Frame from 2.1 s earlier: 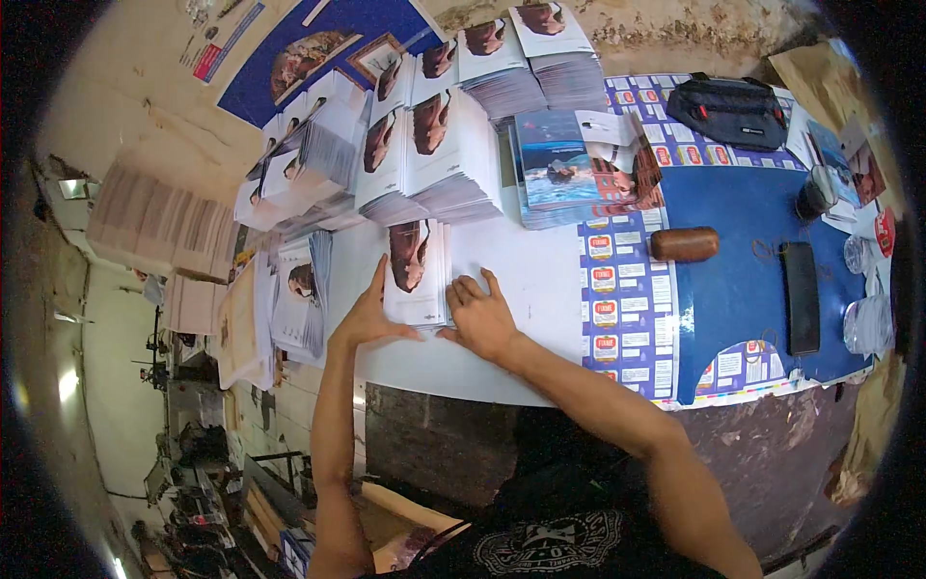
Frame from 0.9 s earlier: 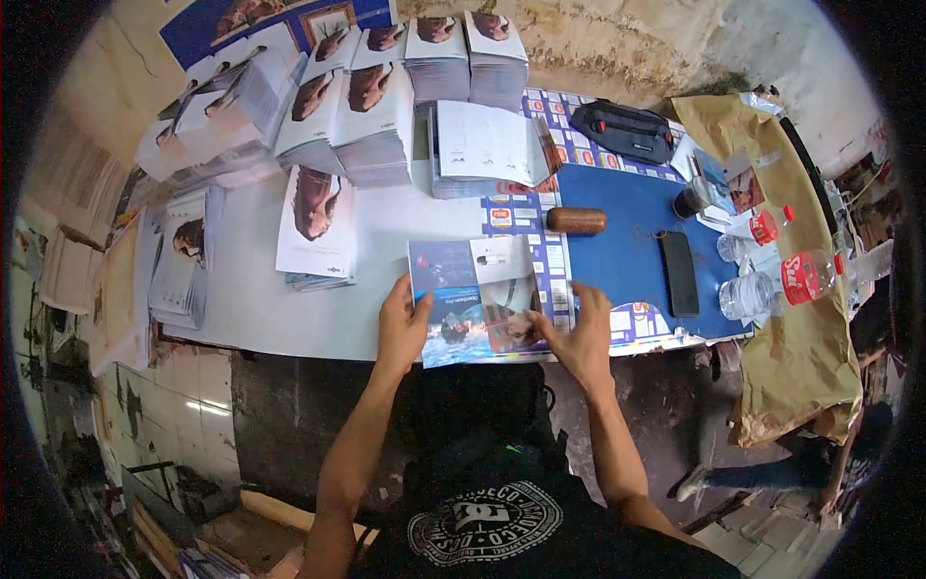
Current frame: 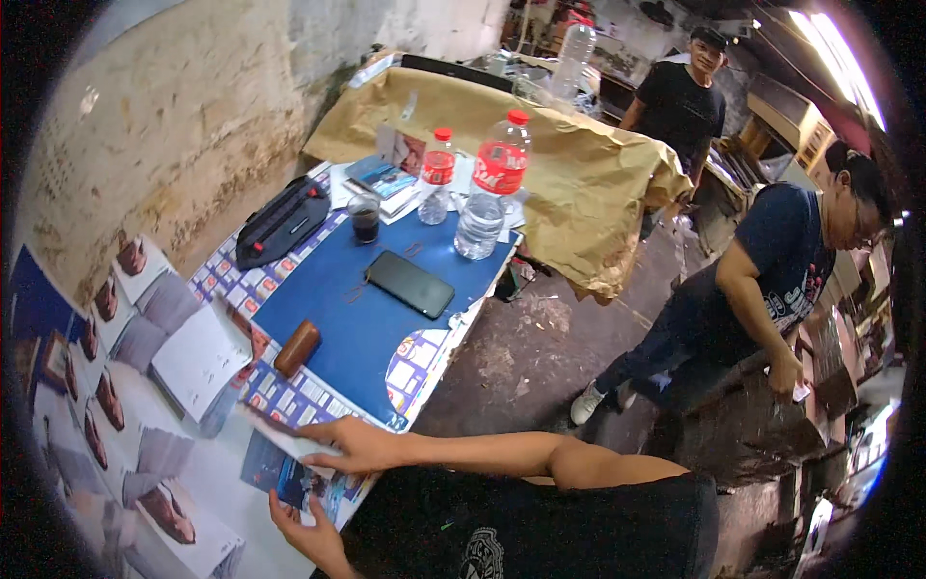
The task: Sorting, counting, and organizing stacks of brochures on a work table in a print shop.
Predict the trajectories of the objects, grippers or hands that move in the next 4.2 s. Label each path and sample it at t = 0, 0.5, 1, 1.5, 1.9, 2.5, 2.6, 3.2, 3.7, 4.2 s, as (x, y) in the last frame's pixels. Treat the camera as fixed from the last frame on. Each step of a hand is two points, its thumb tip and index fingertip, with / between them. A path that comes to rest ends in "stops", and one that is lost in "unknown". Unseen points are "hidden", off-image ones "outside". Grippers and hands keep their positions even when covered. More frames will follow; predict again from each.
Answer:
folded brochure with swimmer and portrait photos: (301, 475) (283, 458) (291, 452) (283, 456) (281, 452) (283, 451) (286, 450) (286, 453) stops
left hand: (310, 496)/(269, 486) (266, 474)/(260, 470) (274, 468)/(277, 460) (316, 515)/(306, 497) outside/(248, 566) (267, 488)/(265, 474) (261, 470)/(257, 460) (264, 465)/(249, 464) (283, 499)/(275, 490) (286, 495)/(277, 486)
right hand: (312, 459)/(299, 427) (298, 470)/(275, 442) (295, 451)/(275, 435) (304, 466)/(282, 441) (303, 462)/(278, 437) (307, 459)/(280, 435) (309, 457)/(283, 433) (310, 463)/(280, 439) (311, 471)/(285, 449) (312, 472)/(284, 448)

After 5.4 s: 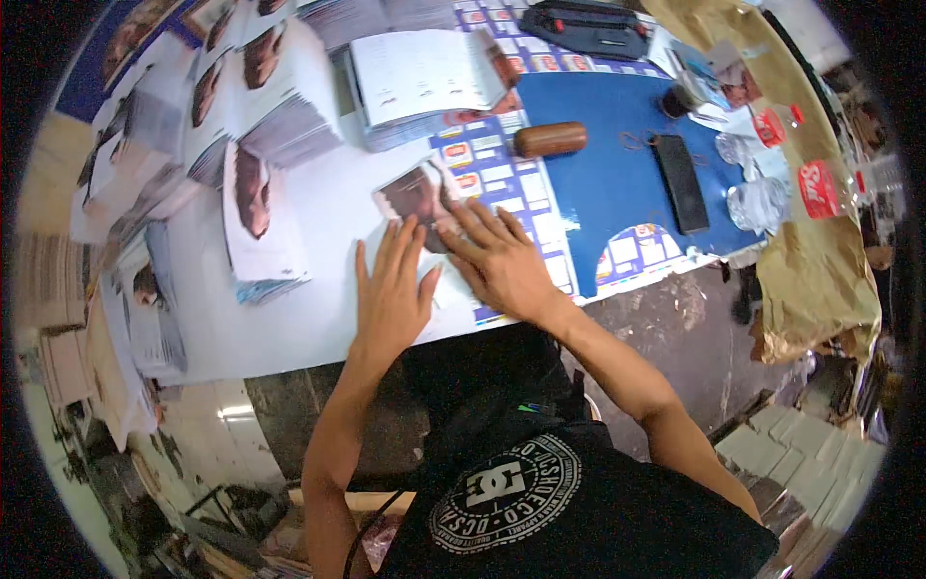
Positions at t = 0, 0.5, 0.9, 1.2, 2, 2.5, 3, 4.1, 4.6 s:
folded brochure with swimmer and portrait photos: (428, 229) (426, 234) (428, 230) (424, 226) (443, 248) (253, 246) (258, 235) (247, 237) (247, 237)
folded brochure with swimmer and portrait photos: (427, 74) (427, 74) (427, 74) (427, 74) (427, 74) (427, 74) (427, 74) (451, 244) (437, 244)
brown rounded wooden block: (550, 140) (550, 140) (531, 188) (467, 225) (574, 224) (603, 206) (607, 211) (608, 197) (608, 197)
left hand: (433, 267)/(418, 225) (433, 267)/(424, 225) (434, 268)/(422, 226) (438, 270)/(425, 230) (497, 312)/(480, 255) (258, 304)/(268, 268) (292, 271)/(263, 232) (421, 309)/(387, 278) (461, 300)/(420, 255)
right hand: (458, 256)/(445, 219) (465, 248)/(458, 205) (504, 201)/(519, 176) (445, 232)/(460, 200) (545, 227)/(562, 206) (576, 202)/(597, 183) (577, 206)/(600, 185) (526, 254)/(530, 233) (529, 229)/(505, 233)

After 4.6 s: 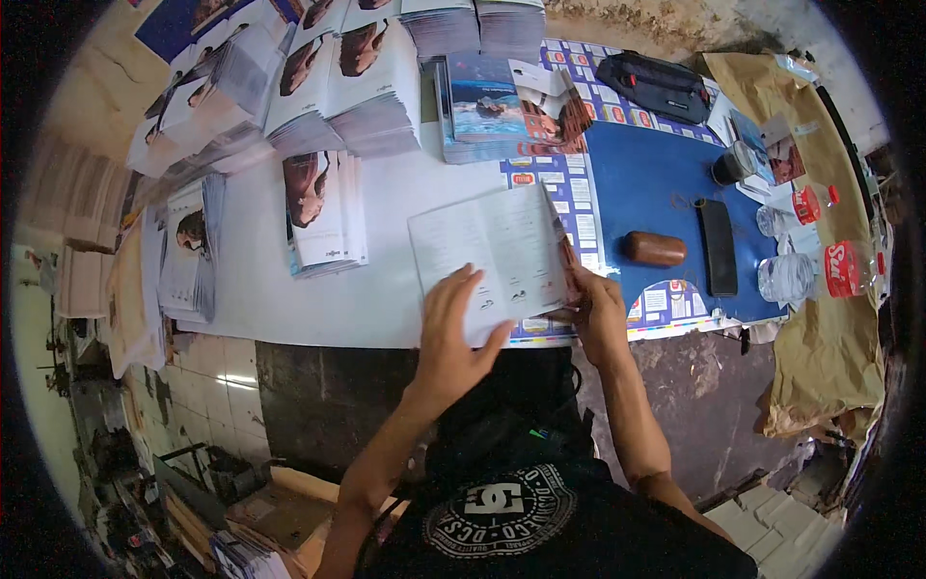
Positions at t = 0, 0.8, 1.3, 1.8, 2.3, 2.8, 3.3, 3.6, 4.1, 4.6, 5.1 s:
folded brochure with swimmer and portrait photos: (489, 261) (489, 264) (504, 258) (504, 263) (506, 262) (504, 258) (478, 266) stops
left hand: (504, 315)/(477, 265) (457, 311)/(441, 326) (472, 275)/(462, 235) unknown
right hand: (577, 265)/(554, 264) (495, 292)/(490, 233) (476, 274)/(477, 233) (480, 246)/(488, 207) (510, 326)/(513, 284) (582, 210)/(540, 230) (483, 275)/(490, 225) (486, 274)/(488, 228) (484, 275)/(485, 232) unknown

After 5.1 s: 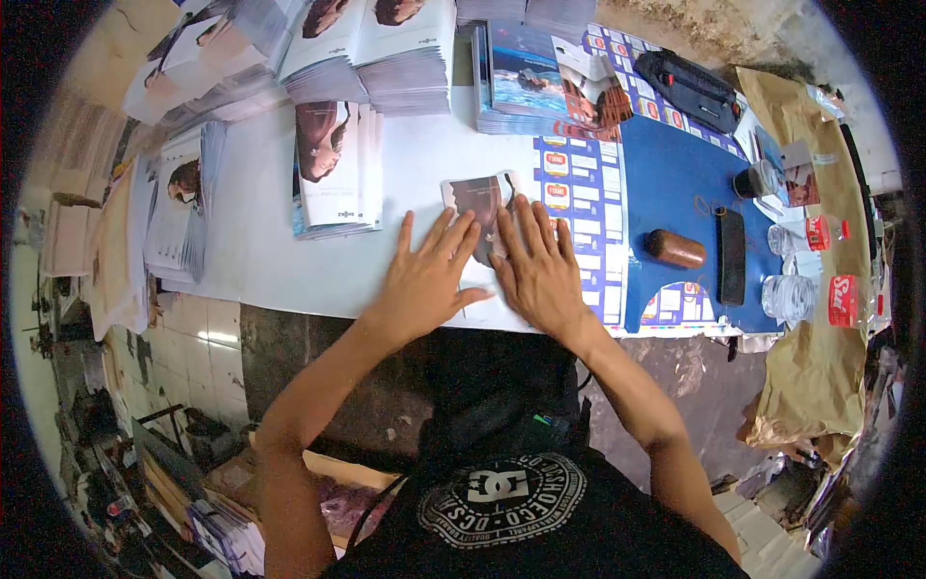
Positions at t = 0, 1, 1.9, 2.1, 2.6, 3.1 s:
brown rounded wooden block: (674, 249) (674, 249) (524, 212) (515, 163) (558, 317) (542, 254)
left hand: (483, 284)/(470, 221) (490, 289)/(471, 220) (493, 291)/(473, 225) (495, 292)/(476, 222) (494, 286)/(476, 216) (551, 357)/(530, 289)
right hand: (498, 254)/(504, 207) (543, 249)/(571, 193) (492, 219)/(514, 194) (483, 172)/(504, 147) (530, 324)/(545, 295) (511, 255)/(532, 222)

